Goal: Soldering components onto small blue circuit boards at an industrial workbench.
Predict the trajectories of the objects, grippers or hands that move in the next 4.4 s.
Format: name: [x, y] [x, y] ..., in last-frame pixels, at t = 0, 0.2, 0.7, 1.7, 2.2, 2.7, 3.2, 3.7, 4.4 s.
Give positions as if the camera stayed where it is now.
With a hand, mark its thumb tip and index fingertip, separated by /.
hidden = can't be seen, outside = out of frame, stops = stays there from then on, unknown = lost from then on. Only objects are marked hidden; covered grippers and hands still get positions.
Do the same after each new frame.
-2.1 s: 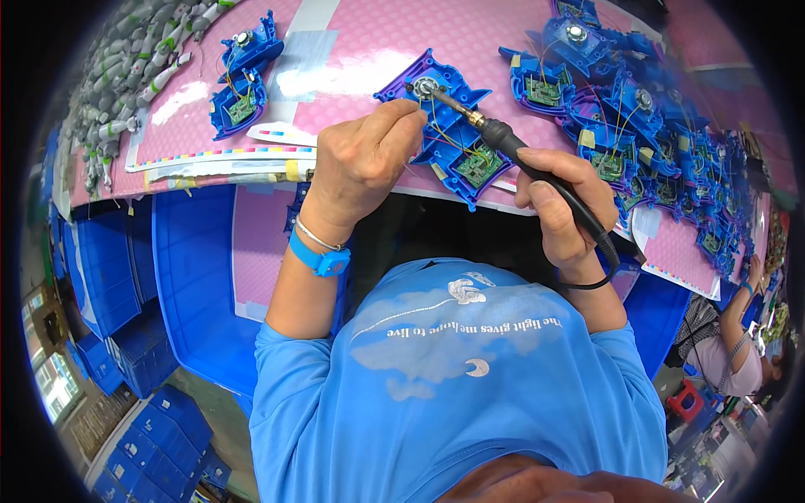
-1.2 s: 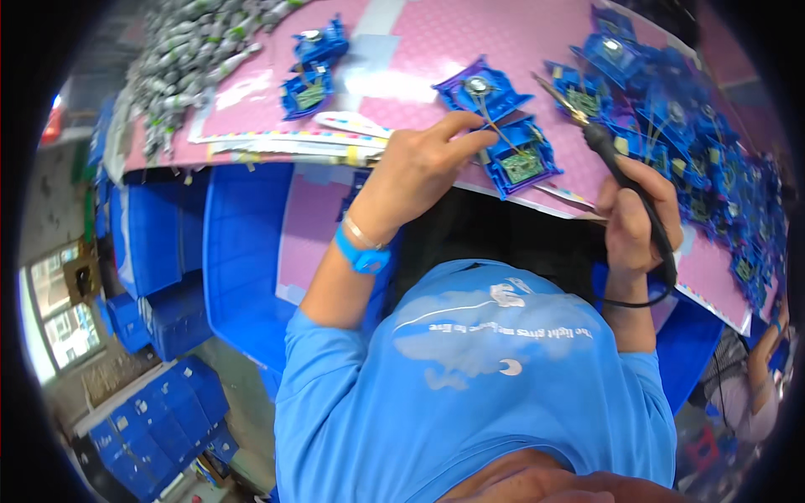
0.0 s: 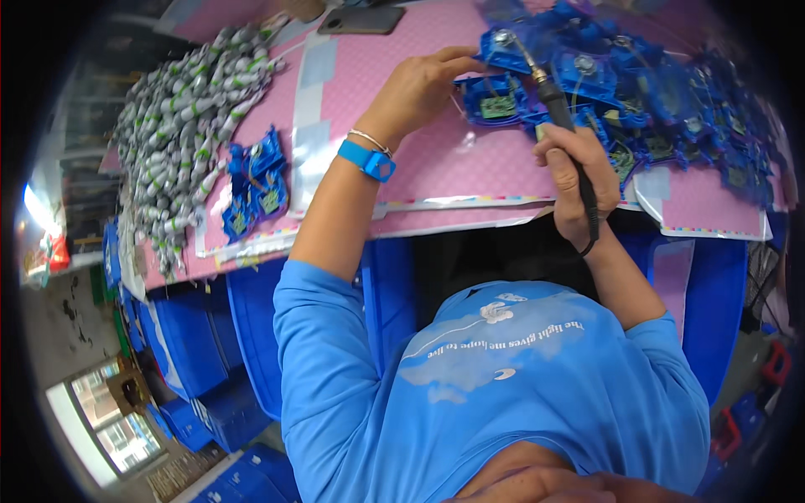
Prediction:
black soldering iron: [558, 111] [569, 109] [518, 136] [491, 180] [484, 179] [481, 177] [474, 178] stops
blue toy housing with circuit board: [498, 78] [498, 73] [437, 175] stops
left hand: [453, 86]/[479, 70] [463, 85]/[485, 74] [406, 216]/[409, 189] [384, 171]/[366, 154] [386, 167]/[366, 153] [390, 165]/[371, 150] [380, 169]/[359, 157] [382, 166]/[361, 154] [375, 190]/[355, 165]
right hand: [555, 151]/[547, 127] [562, 145]/[557, 122] [516, 182]/[505, 161] [512, 205]/[500, 178] [507, 199]/[493, 174] [502, 197]/[489, 172] [493, 193]/[483, 170] [484, 193]/[474, 168] [485, 192]/[473, 168]

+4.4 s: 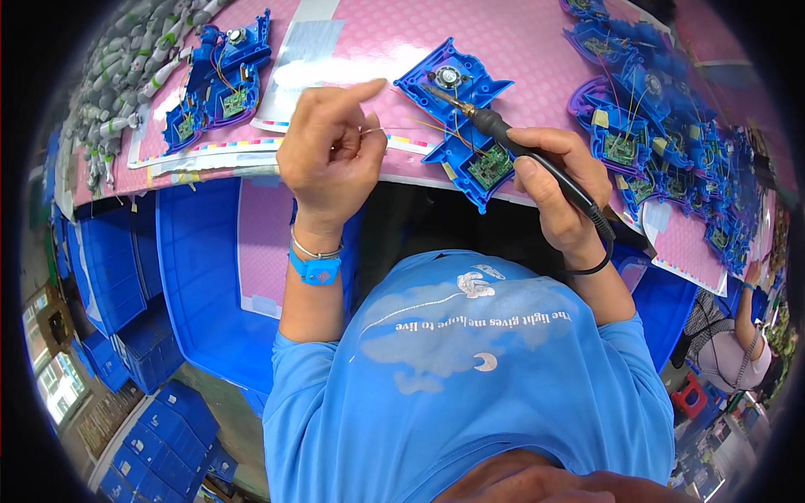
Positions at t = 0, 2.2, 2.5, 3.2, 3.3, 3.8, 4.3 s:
black soldering iron: [508, 138] [505, 139] [511, 140] [530, 141] stops
thin solder wire: [375, 128] [409, 142] [408, 141] [405, 153] hidden hidden hidden
left hand: [378, 117]/[371, 78] [409, 114]/[411, 107] [408, 114]/[409, 108] [420, 123]/[430, 114] [424, 127]/[434, 117] [430, 124]/[437, 109] [424, 119]/[435, 105]
right hand: [523, 164]/[514, 133] [522, 164]/[515, 133] [529, 167]/[522, 135] [547, 172]/[540, 139] stops

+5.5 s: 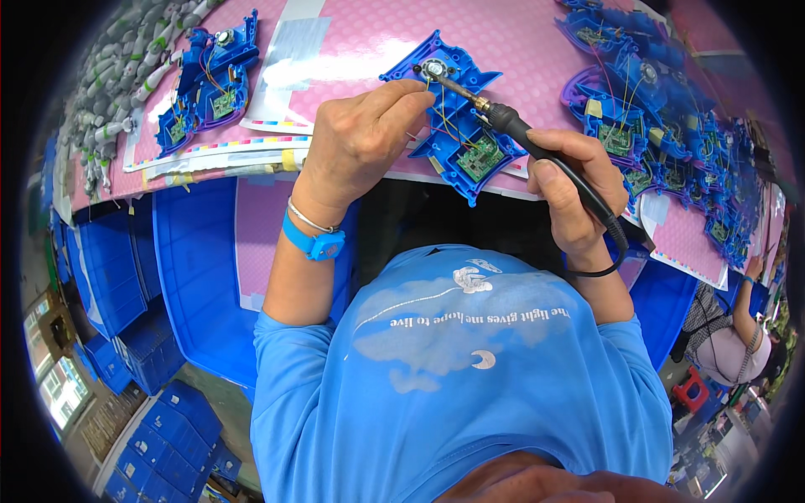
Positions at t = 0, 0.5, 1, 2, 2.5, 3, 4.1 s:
black soldering iron: [521, 133] [527, 136] [588, 140] [673, 146] [694, 177] [569, 134] [524, 88]
blue toy housing with circuit board: [452, 118] [452, 118] [449, 109] [153, 110] stops
blue toy housing with circuit board: [625, 108] [625, 108] [625, 108] [625, 108] [623, 107] [486, 115] [467, 114]
left hand: [421, 115]/[425, 99] [417, 114]/[423, 99] [404, 127]/[432, 112] [449, 126]/[494, 120] [577, 77]/[609, 90] [428, 144]/[466, 122] [440, 137]/[411, 48]
right hand: [537, 164]/[534, 133] [548, 169]/[543, 134] [608, 180]/[608, 140] [665, 181]/[671, 151] [684, 209]/[692, 182] [553, 176]/[567, 148] [501, 156]/[511, 121]

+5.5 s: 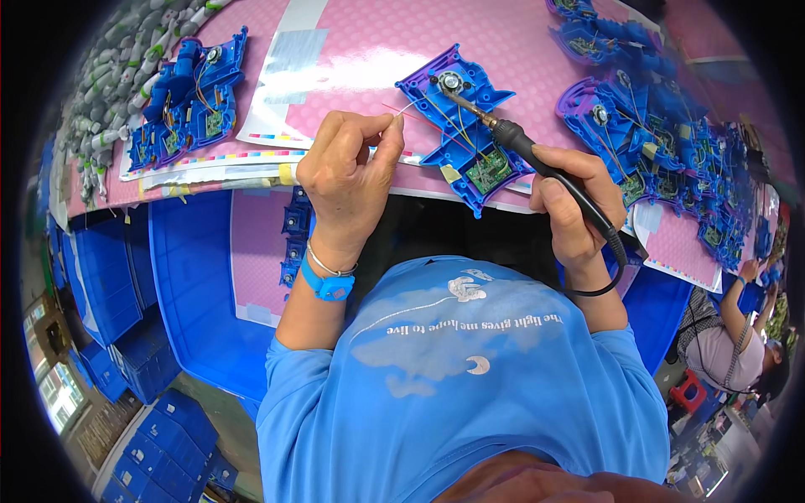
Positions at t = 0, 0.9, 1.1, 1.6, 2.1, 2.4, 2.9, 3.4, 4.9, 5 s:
black soldering iron: [526, 150] [517, 144] [510, 141] [510, 141] [509, 141] [512, 142] [516, 141] [508, 141] [530, 151] [529, 148]
thin solder wire: [405, 108] [395, 105] [394, 107] [401, 105] [391, 146] [414, 150] [416, 149] [416, 148] [432, 147] [431, 146]
left hand: [396, 122]/[387, 127] [388, 119]/[379, 124] [387, 121]/[378, 126] [394, 118]/[384, 121] [386, 122]/[387, 105] [405, 124]/[414, 112] [410, 119]/[413, 111] [410, 118]/[412, 112] [426, 122]/[438, 109] [432, 122]/[440, 110]
right hand: [547, 182]/[541, 147] [537, 175]/[529, 140] [529, 168]/[520, 136] [528, 169]/[520, 137] [529, 168]/[520, 137] [532, 168]/[523, 136] [535, 169]/[525, 136] [527, 168]/[518, 136] [551, 183]/[546, 149] [547, 179]/[542, 147]

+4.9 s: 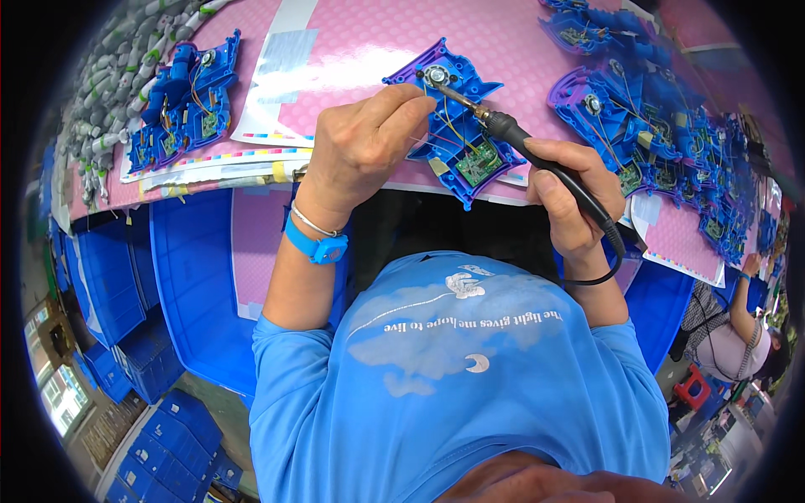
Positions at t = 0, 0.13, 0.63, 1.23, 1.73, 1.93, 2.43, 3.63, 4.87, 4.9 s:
black soldering iron: [519, 141] [518, 139] [512, 137] [528, 138] [554, 134] [581, 138] [589, 160] [622, 137] [523, 149] [521, 149]
blue toy housing with circuit board: [453, 123] [453, 123] [453, 123] [453, 123] [453, 123] [458, 115] [183, 90] [136, 121] stops
blue toy housing with circuit board: [602, 128] [602, 128] [602, 128] [602, 128] [602, 128] [602, 128] hidden [525, 124] [465, 126] [465, 126]
thin solder wire: [421, 141] [421, 140] [422, 140] [423, 140] [414, 165] [347, 129] [231, 82] hidden [422, 96] [421, 96]
left hand: [416, 117]/[425, 103] [421, 116]/[428, 104] [420, 113]/[425, 103] [418, 113]/[423, 106] [412, 171]/[420, 143] [422, 137]/[444, 123] [219, 92]/[227, 73] [482, 156]/[502, 144] [407, 112]/[401, 88] [407, 111]/[401, 88]
right hand: [541, 173]/[535, 139] [538, 169]/[531, 137] [533, 167]/[525, 135] [544, 179]/[542, 148] [576, 180]/[572, 138] [599, 185]/[601, 147] [603, 205]/[605, 161] [602, 175]/[611, 146] [542, 190]/[542, 156] [540, 189]/[541, 155]

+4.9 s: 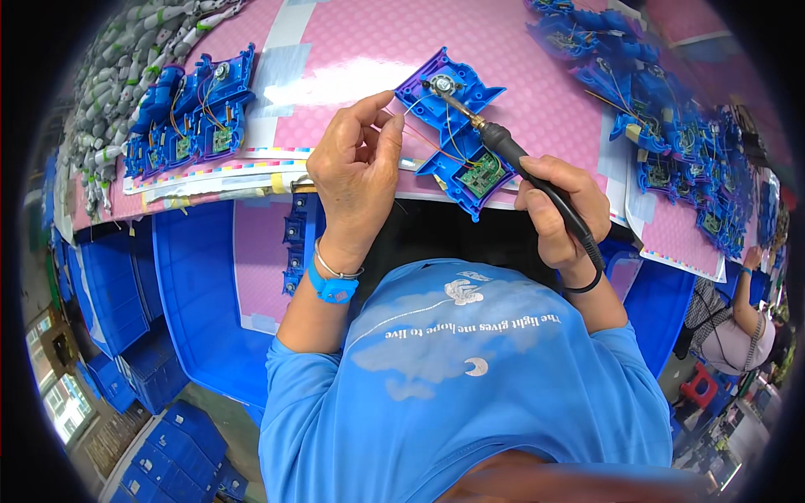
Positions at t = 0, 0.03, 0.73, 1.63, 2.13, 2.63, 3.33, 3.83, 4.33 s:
black soldering iron: [512, 153] [511, 153] [509, 151] [498, 145] [498, 145] [498, 143] [500, 142] [498, 142] [507, 143]
thin solder wire: [413, 106] [412, 106] [417, 102] [403, 106] [410, 102] [365, 136] [412, 155] stops
left hand: [398, 122]/[392, 99] [398, 121]/[392, 99] [405, 116]/[396, 94] [392, 116]/[380, 93] [401, 109]/[391, 82] [362, 127]/[369, 91] [407, 127]/[410, 117] unknown
right hand: [533, 193]/[531, 159] [531, 192]/[530, 158] [529, 188]/[527, 154] [522, 177]/[515, 146] [522, 177]/[514, 147] [522, 175]/[515, 146] [524, 173]/[516, 143] [523, 172]/[514, 145] [530, 175]/[523, 144]

